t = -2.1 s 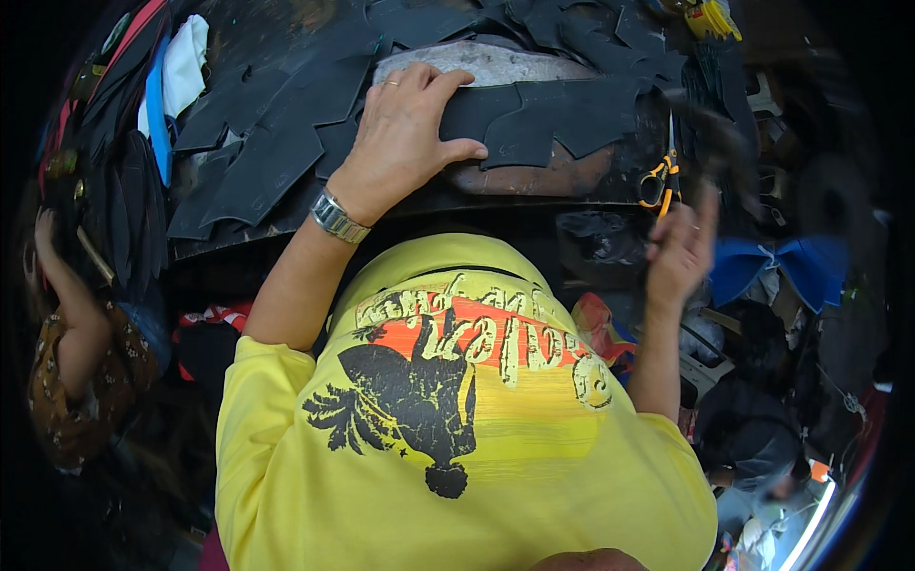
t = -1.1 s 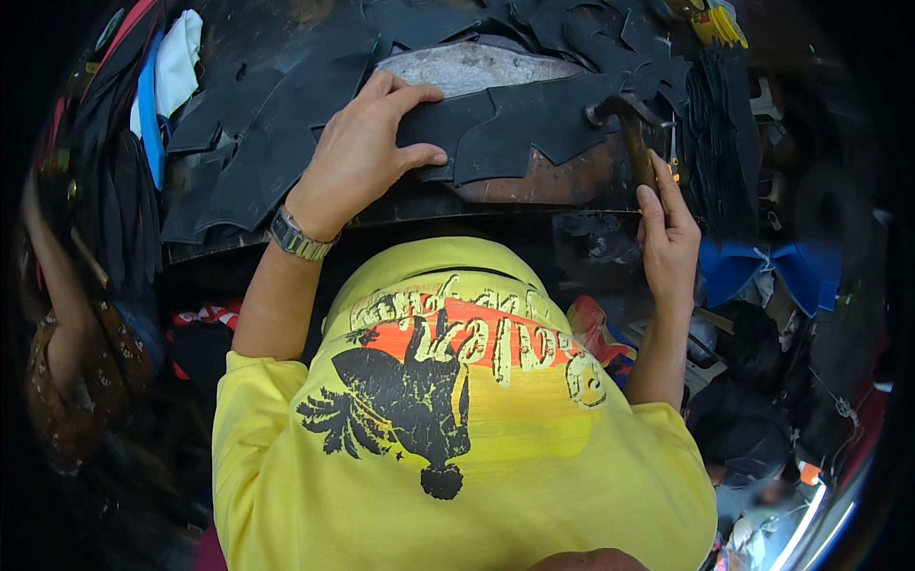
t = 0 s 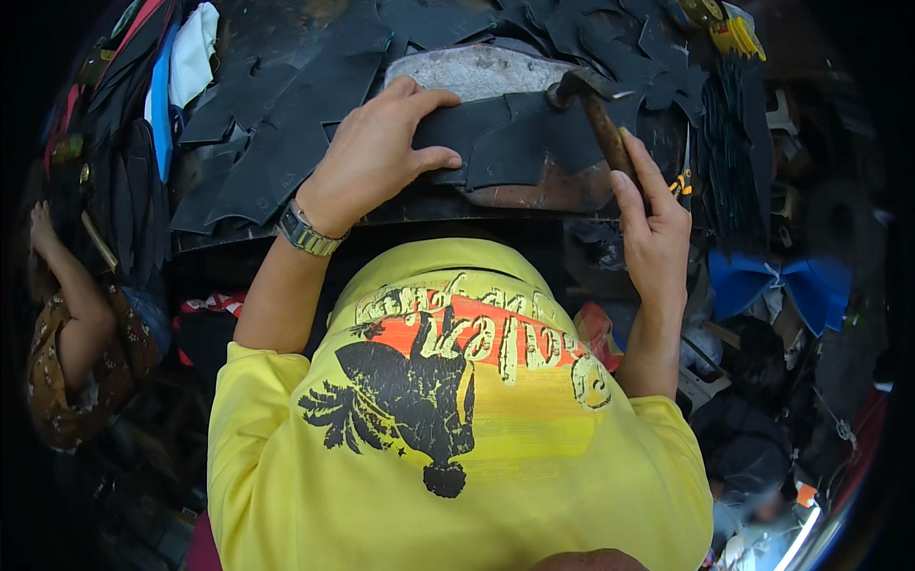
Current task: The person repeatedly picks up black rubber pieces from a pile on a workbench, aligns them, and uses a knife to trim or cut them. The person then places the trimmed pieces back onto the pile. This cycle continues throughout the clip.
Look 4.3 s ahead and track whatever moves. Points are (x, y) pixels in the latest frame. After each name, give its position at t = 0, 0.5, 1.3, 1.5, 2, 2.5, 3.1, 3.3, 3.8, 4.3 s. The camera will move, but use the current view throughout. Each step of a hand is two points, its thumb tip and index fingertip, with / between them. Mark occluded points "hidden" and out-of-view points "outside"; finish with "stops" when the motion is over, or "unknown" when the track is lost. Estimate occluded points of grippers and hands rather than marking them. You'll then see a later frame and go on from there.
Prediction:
hammer with wooden handle: (602, 124) (626, 114) (748, 155) (778, 197) (749, 187) (776, 180) (547, 149) (559, 147) (580, 158) (683, 180)
long joined black rubber panel: (518, 138) (500, 177) (500, 177) (500, 177) (500, 177) (500, 177) hidden hidden hidden (579, 139)
long joined black rubber panel: (279, 143) (279, 143) (511, 108) (537, 129) (534, 132) (509, 134) (491, 138) (470, 139) (505, 139) (580, 125)
left hand: (450, 158)/(450, 98) (441, 137)/(432, 80) (537, 106)/(520, 53) (564, 127)/(554, 86) (560, 127)/(550, 88) (446, 135)/(447, 89) (434, 148)/(437, 127) (429, 141)/(435, 123) (469, 135)/(467, 96) (543, 140)/(533, 93)
right hand: (613, 179)/(628, 137) (629, 175)/(635, 146) (713, 222)/(739, 190) (721, 252)/(758, 217) (683, 233)/(712, 194) (714, 248)/(747, 202) (572, 207)/(586, 155) (575, 231)/(586, 176) (594, 219)/(612, 174) (671, 224)/(692, 205)

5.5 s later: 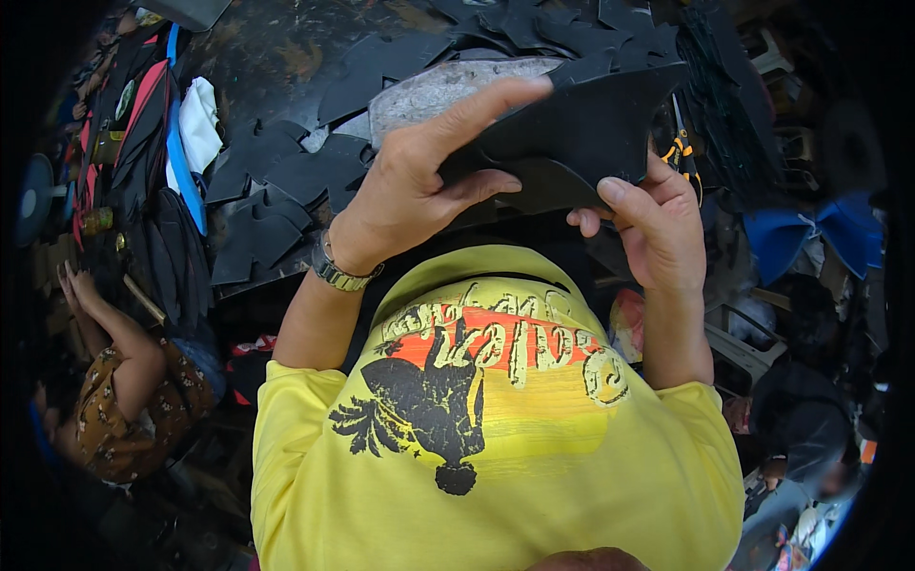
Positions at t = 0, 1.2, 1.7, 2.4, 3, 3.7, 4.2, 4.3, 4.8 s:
long joined black rubber panel: (565, 143) (533, 132) (506, 137) (583, 64) (728, 92) hidden hidden hidden hidden
long joined black rubber panel: (565, 128) (532, 124) (507, 132) (586, 59) (729, 89) stops
left hand: (515, 183)/(541, 110) (462, 161)/(456, 91) (452, 175)/(456, 139) (400, 172)/(357, 105) (454, 199)/(456, 182) (460, 202)/(462, 189) stops
right hand: (603, 186)/(593, 160) (628, 109)/(636, 87) (570, 121)/(538, 83) (662, 108)/(677, 79) (749, 86)/(769, 76) (675, 151)/(686, 131) (764, 84)/(768, 86) (761, 71)/(767, 73) (724, 71)/(743, 54)

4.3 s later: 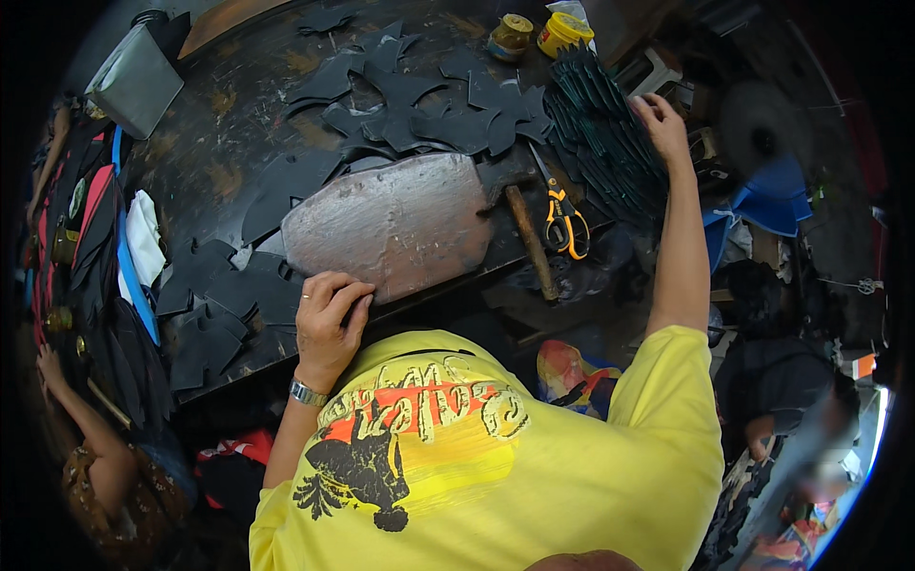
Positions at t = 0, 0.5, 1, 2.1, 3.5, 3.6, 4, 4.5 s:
stack of tapered black rubber pieces: (323, 81) (323, 81) (323, 81) (323, 81) (327, 96) (316, 103) (286, 125) (251, 131)
second stack of tapered black rubber pieces: hidden hidden hidden hidden (337, 72) (337, 72) (334, 84) (291, 96)
left hand: (364, 299)/(365, 288) (364, 299)/(366, 289) (375, 300)/(373, 288) (355, 297)/(354, 285) (299, 113)/(288, 105) (281, 120)/(275, 114) (249, 131)/(253, 121) (227, 144)/(223, 136)
right hand: (630, 97)/(640, 96) (597, 110)/(617, 85) (577, 131)/(608, 80) (487, 215)/(479, 186) (403, 62)/(403, 39) (402, 57)/(403, 32) (350, 89)/(347, 77) (301, 117)/(296, 106)

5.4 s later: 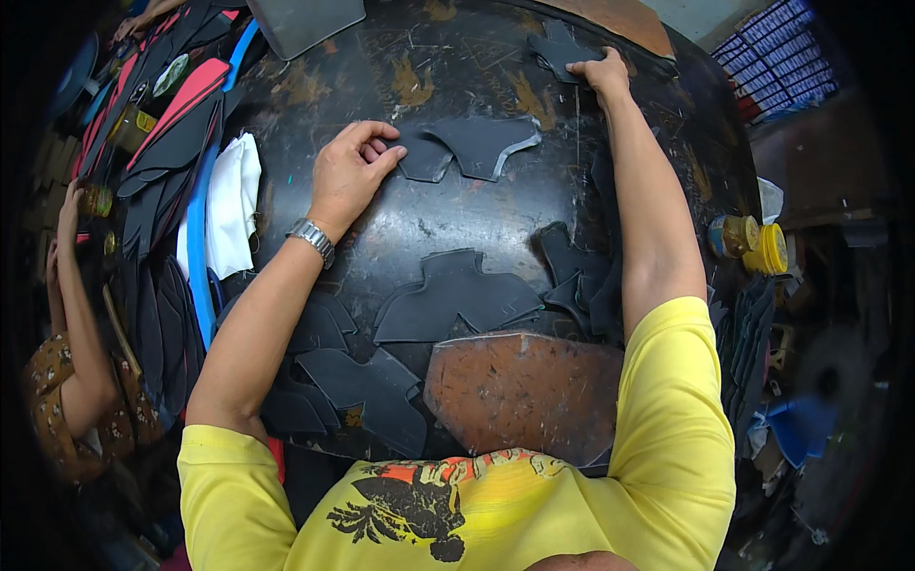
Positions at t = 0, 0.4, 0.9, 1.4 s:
stack of three-pronged black rubber pieces: (560, 51) (554, 49) (561, 72) (449, 183)
left hand: (398, 153)/(391, 137) (400, 150)/(393, 132) (393, 128)/(384, 107) (317, 141)/(321, 107)
right hand: (565, 66)/(603, 47) (565, 66)/(580, 46) (579, 77)/(575, 55) (485, 180)/(475, 142)

